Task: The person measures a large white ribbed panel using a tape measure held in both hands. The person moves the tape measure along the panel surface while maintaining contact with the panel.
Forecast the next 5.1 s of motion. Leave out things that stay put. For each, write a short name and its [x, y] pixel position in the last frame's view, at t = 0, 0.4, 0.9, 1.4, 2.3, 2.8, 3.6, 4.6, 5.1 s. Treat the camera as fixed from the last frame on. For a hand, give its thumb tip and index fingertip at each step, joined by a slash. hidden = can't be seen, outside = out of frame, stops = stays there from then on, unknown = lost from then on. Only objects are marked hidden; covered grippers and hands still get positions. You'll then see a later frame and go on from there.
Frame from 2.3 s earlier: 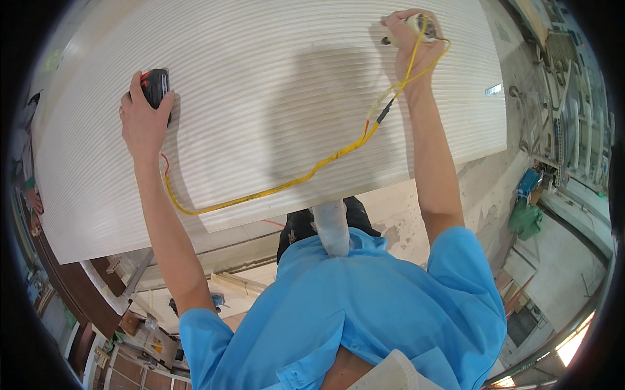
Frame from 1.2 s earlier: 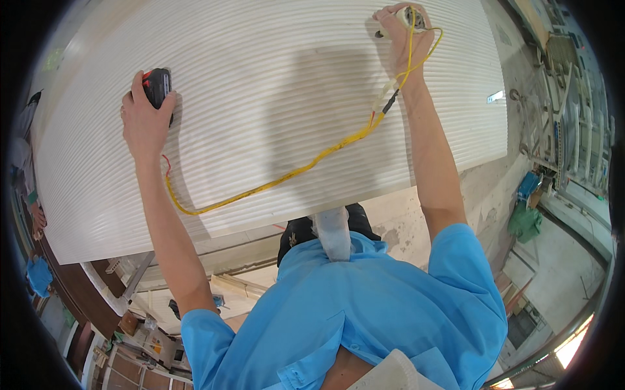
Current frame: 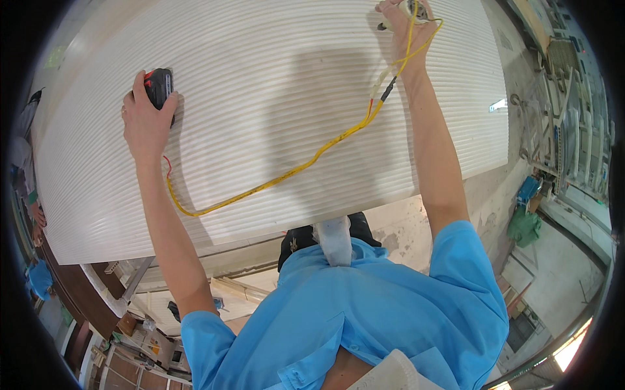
black and red battery pack: [158, 90] [158, 89] [157, 84] [156, 79] [158, 77] [156, 71] hidden [154, 58] [154, 59]
cream handheld rotary tool with yellow cable: [413, 12] [414, 5] [418, 3] outside outside outside outside outside outside
right hand: [382, 3]/[391, 2] outside outside outside outside outside outside outside outside

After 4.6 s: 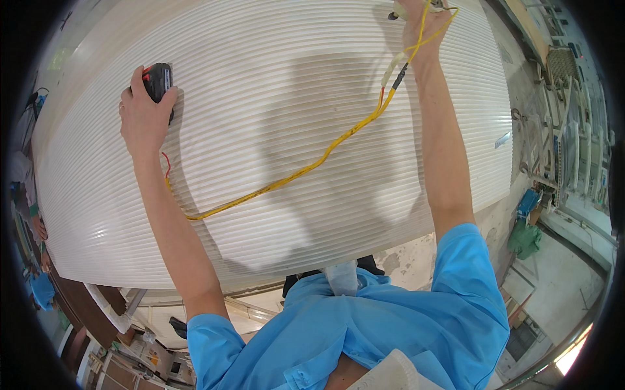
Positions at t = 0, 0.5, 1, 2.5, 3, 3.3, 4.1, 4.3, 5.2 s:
cream handheld rotary tool with yellow cable: [430, 5] [426, 3] outside outside outside outside outside outside outside

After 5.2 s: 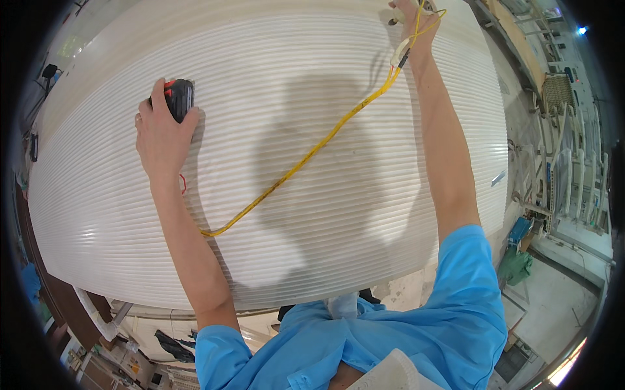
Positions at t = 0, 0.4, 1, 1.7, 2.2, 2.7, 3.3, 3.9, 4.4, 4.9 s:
black and red battery pack: [178, 100] [178, 100] [198, 88] [145, 231] [147, 235] [149, 226] stops
cream handheld rotary tool with yellow cable: [425, 6] [425, 3] [570, 231] [355, 285] [436, 289] [427, 284] [406, 280] [417, 280] [415, 270] [411, 261]
left hand: [190, 112]/[161, 81] [191, 112]/[161, 80] [205, 100]/[178, 71] [159, 240]/[127, 218] [162, 242]/[129, 220] [165, 232]/[130, 210] stops
right hand: outside outside [563, 197]/[566, 192] [330, 275]/[343, 275] [431, 273]/[439, 274] [423, 271]/[431, 270] [386, 266]/[400, 266] [395, 266]/[407, 265] [394, 258]/[406, 257] [391, 247]/[405, 247]

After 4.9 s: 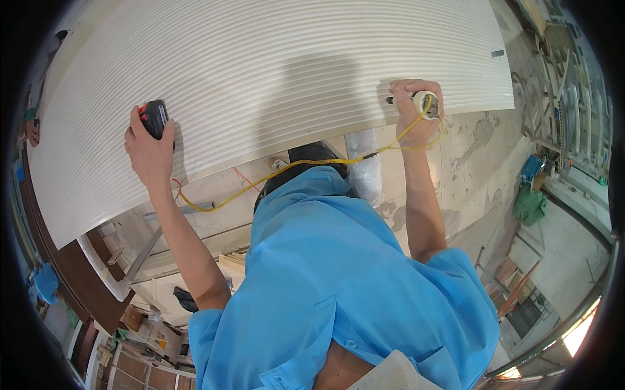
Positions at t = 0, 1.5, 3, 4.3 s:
cream handheld rotary tool with yellow cable: [422, 104] [433, 82] [416, 56] [419, 47]
right hand: [397, 91]/[411, 87] [404, 68]/[416, 65] [389, 44]/[401, 42] [389, 36]/[400, 33]

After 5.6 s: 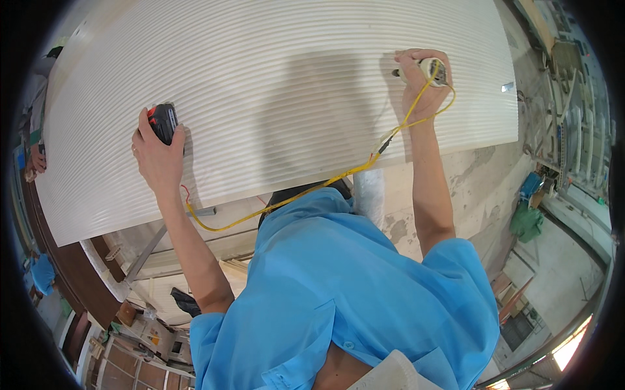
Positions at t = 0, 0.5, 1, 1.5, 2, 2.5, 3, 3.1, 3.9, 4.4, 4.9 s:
black and red battery pack: [163, 123] [162, 117] [162, 116] [161, 113] [161, 106] [162, 96] stops
cream handheld rotary tool with yellow cable: [430, 71] [436, 65] [435, 59] [435, 51] [424, 44] [417, 42] [425, 37] [429, 34] [428, 24] [427, 17] [418, 10]
left hand: [178, 127]/[143, 110] [179, 122]/[144, 104] [179, 120]/[144, 103] [178, 118]/[144, 100] [177, 110]/[144, 93] [178, 103]/[145, 84] [178, 100]/[145, 82] stops
right hand: [404, 59]/[415, 56] [408, 52]/[421, 49] [407, 44]/[419, 42] [407, 38]/[417, 34] [401, 32]/[411, 30] [394, 32]/[401, 30] [400, 24]/[408, 23] [402, 21]/[410, 20] [400, 14]/[409, 10] [400, 7]/[407, 5] [391, 1]/outside

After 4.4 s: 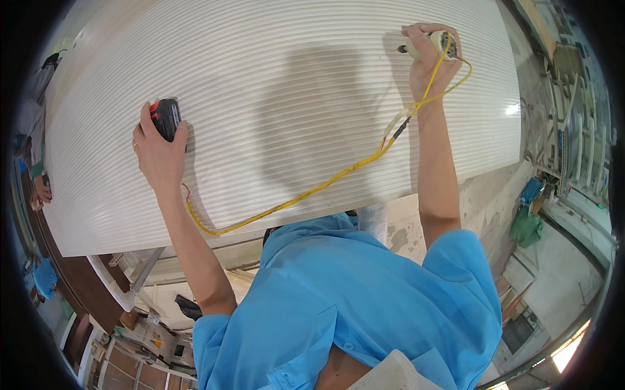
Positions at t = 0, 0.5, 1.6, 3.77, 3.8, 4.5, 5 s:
black and red battery pack: [165, 119] [166, 117] [166, 117] [165, 104] [165, 104] [161, 98] [161, 97]
cream handheld rotary tool with yellow cable: [438, 45] [429, 37] [426, 25] [428, 14] [424, 14] [408, 7] [422, 1]
left hand: [182, 123]/[146, 105] [181, 123]/[147, 103] [181, 122]/[147, 102] [180, 111]/[148, 89] [180, 110]/[148, 88] [177, 104]/[145, 82] [176, 103]/[144, 83]
right hand: [411, 34]/[418, 32] [402, 26]/[411, 24] [400, 14]/[405, 13] [398, 5]/[406, 4] [396, 6]/[404, 4] [384, 0]/outside outside

